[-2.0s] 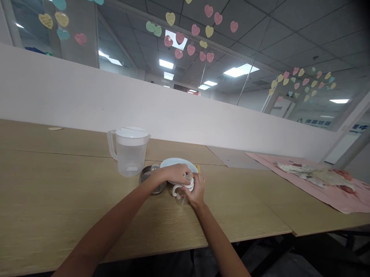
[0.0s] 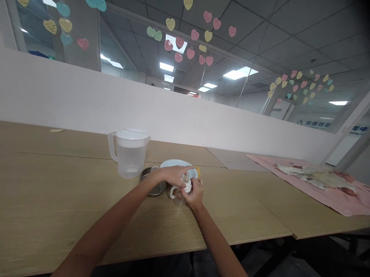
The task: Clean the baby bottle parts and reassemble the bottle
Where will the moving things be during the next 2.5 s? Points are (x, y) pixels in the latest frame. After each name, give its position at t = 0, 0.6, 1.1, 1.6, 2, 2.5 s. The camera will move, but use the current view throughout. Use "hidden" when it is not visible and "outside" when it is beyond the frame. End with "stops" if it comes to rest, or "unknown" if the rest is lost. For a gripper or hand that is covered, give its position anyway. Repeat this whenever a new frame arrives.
clear bottle cap: hidden hidden (155, 169) (164, 172) (173, 174) (187, 177)

